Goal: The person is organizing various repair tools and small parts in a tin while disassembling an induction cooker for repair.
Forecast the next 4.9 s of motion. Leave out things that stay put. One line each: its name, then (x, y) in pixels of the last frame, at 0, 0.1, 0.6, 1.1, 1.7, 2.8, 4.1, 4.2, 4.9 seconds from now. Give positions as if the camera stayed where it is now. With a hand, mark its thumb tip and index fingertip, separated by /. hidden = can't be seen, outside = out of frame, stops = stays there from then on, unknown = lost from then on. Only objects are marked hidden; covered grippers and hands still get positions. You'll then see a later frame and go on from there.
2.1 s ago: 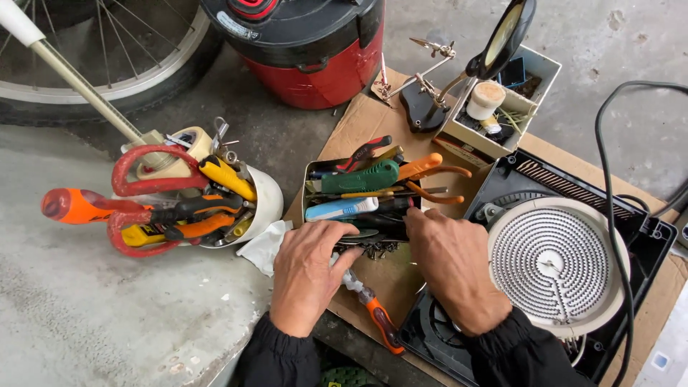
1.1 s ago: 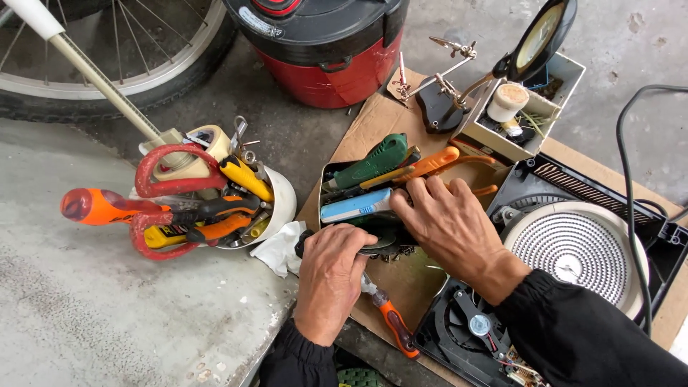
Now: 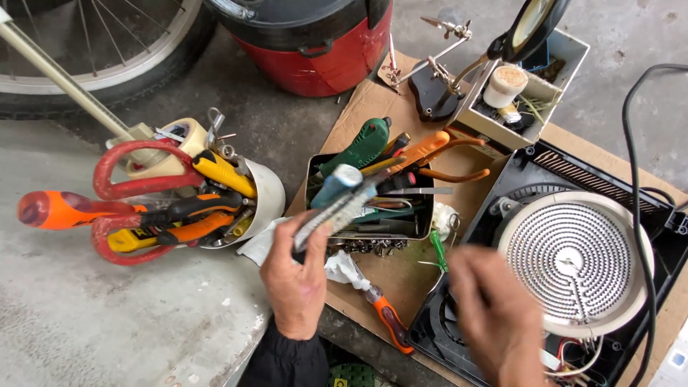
stack of metal plates and a cutting disc: (335, 212) (333, 207) (318, 206) (346, 257) outside outside outside outside outside
left hand: (327, 233)/(316, 220) (326, 226)/(311, 220) (301, 227)/(286, 212) (306, 291)/(318, 253) outside outside outside outside outside
right hand: (451, 271)/(446, 257) (419, 300)/(416, 289) (426, 267)/(422, 254) (480, 302)/(423, 280) outside outside outside outside outside

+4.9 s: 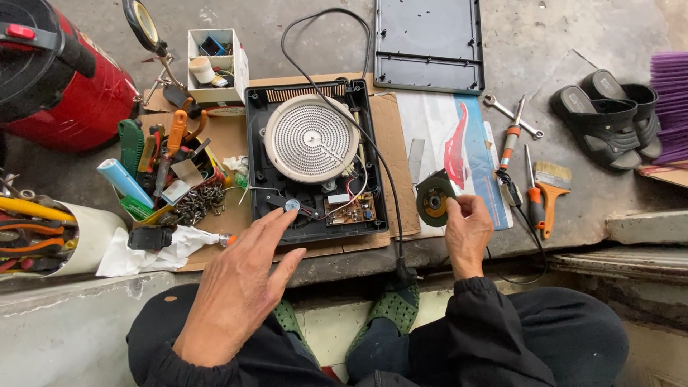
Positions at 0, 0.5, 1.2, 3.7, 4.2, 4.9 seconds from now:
stack of metal plates and a cutting disc: (435, 199) (501, 178) (445, 202) hidden hidden hidden
metal wire hook with loop handle: hidden hidden hidden (171, 172) (176, 169) (146, 181)
left hand: (297, 256)/(292, 213) (297, 254)/(292, 211) (133, 265)/(137, 244) (157, 189)/(165, 185) (175, 171)/(184, 181) (154, 191)/(148, 187)
right hand: (450, 202)/(454, 203) (522, 184)/(528, 189) (478, 198)/(488, 192) (397, 153)/(396, 153) unknown

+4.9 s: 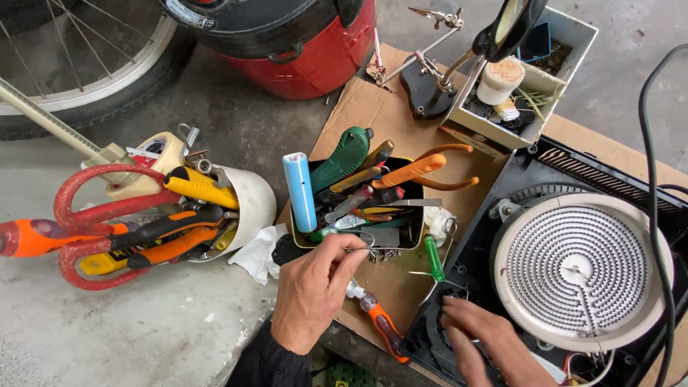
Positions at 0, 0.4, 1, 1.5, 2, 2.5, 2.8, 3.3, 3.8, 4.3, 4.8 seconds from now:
metal wire hook with loop handle: (360, 243) (451, 324) (444, 227) (448, 243) (438, 252) (445, 263) (452, 245) (425, 240) (444, 228) (436, 240) (431, 244)
left hand: (361, 258)/(357, 250) (399, 319)/(398, 282) (384, 263)/(381, 227) (385, 262)/(381, 228) (386, 267)/(381, 239) (385, 263)/(377, 243) (387, 263)/(375, 244) (392, 265)/(380, 233) (385, 265)/(383, 236) (386, 263)/(383, 242) (393, 259)/(393, 231)
right hand: (463, 340)/(449, 317) (415, 315)/(402, 290) (434, 222)/(427, 211) (438, 227)/(424, 232) (416, 248)/(414, 235) (427, 252)/(426, 234) (446, 228)/(439, 215) (420, 246)/(421, 235) (421, 229)/(418, 249) (422, 238)/(430, 241) (416, 246)/(418, 240)

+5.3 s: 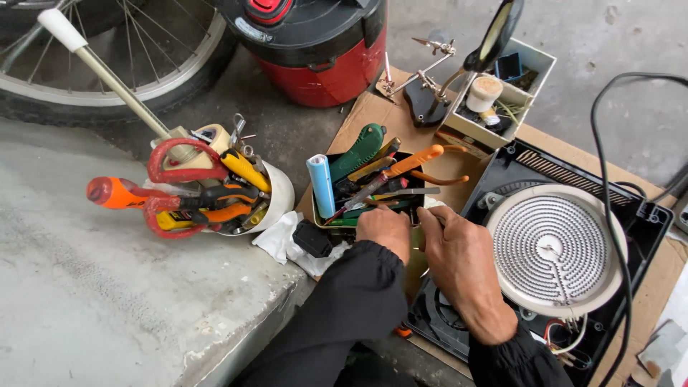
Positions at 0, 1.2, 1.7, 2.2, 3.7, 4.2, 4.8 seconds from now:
metal wire hook with loop handle: (435, 219) (436, 210) (424, 214) (422, 227) (415, 230) (428, 236) (432, 240)
green-handled cutter: (358, 152) (358, 152) (358, 152) (358, 152) (334, 139) (333, 134) (333, 134)
slim orange-handled tool: (415, 160) (415, 160) (415, 160) (415, 160) (389, 145) (395, 143) (395, 143)
left hand: (397, 229)/(393, 212) (386, 238)/(381, 228) (356, 224)/(356, 220) (371, 258)/(370, 250) (352, 202)/(347, 195) (347, 198)/(332, 198) (379, 216)/(376, 206)
right hand: (423, 214)/(418, 220) (421, 206)/(424, 218) (413, 212)/(418, 220) (407, 222)/(401, 224) (402, 220)/(402, 214) (417, 225)/(408, 219) (423, 227)/(410, 223)

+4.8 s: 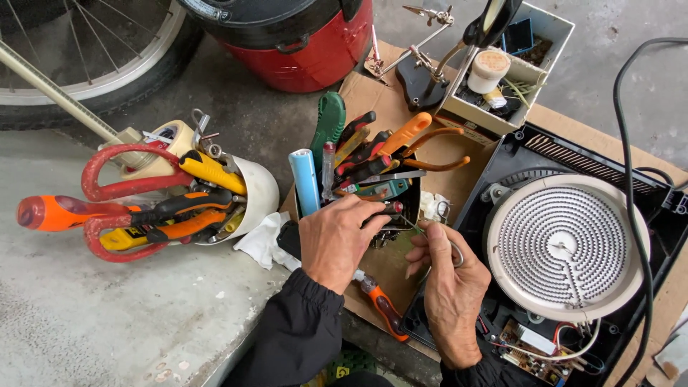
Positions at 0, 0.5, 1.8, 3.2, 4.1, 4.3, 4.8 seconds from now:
metal wire hook with loop handle: (444, 245) (428, 269) (423, 226) (410, 213) (411, 215) (413, 215) (409, 219)
small screwdriver with red cap: (387, 209) (384, 214) (328, 208) (330, 213) stops
left hand: (384, 218)/(380, 207) (380, 216)/(380, 209) (340, 214)/(328, 203) (346, 218)/(330, 209) stops
right hand: (434, 231)/(418, 225) (415, 256)/(405, 243) (408, 220)/(402, 216) (406, 217)/(412, 216) (393, 217)/(392, 213) stops

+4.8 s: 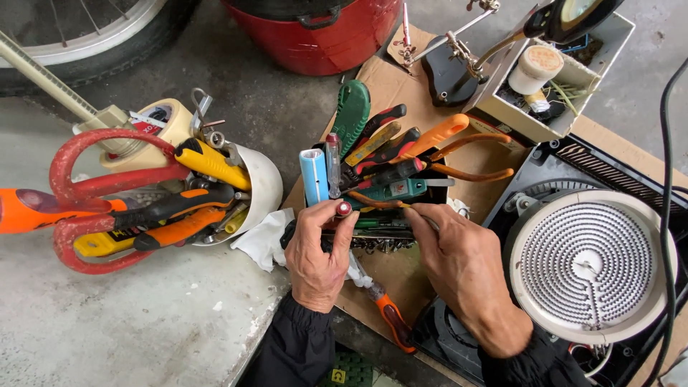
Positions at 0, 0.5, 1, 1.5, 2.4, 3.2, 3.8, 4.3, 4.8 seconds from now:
metal wire hook with loop handle: (428, 224) (437, 221) (436, 227) (434, 242) (441, 229) (447, 209) (634, 332) hidden outside
small screwdriver with red cap: (342, 211) (341, 212) (339, 210) (337, 209) (328, 212) (345, 213) (371, 212) hidden hidden
left hand: (354, 217)/(339, 204) (354, 217)/(337, 204) (351, 217)/(335, 199) (349, 215)/(333, 198) (343, 218)/(327, 198) (353, 221)/(338, 202) (363, 226)/(355, 210) (320, 232)/(321, 212) outside
right hand: (411, 221)/(409, 213) (418, 220)/(415, 217) (416, 223)/(414, 224) (415, 236)/(411, 235) (423, 226)/(421, 224) (438, 192)/(426, 193) (653, 315)/(594, 288) unknown

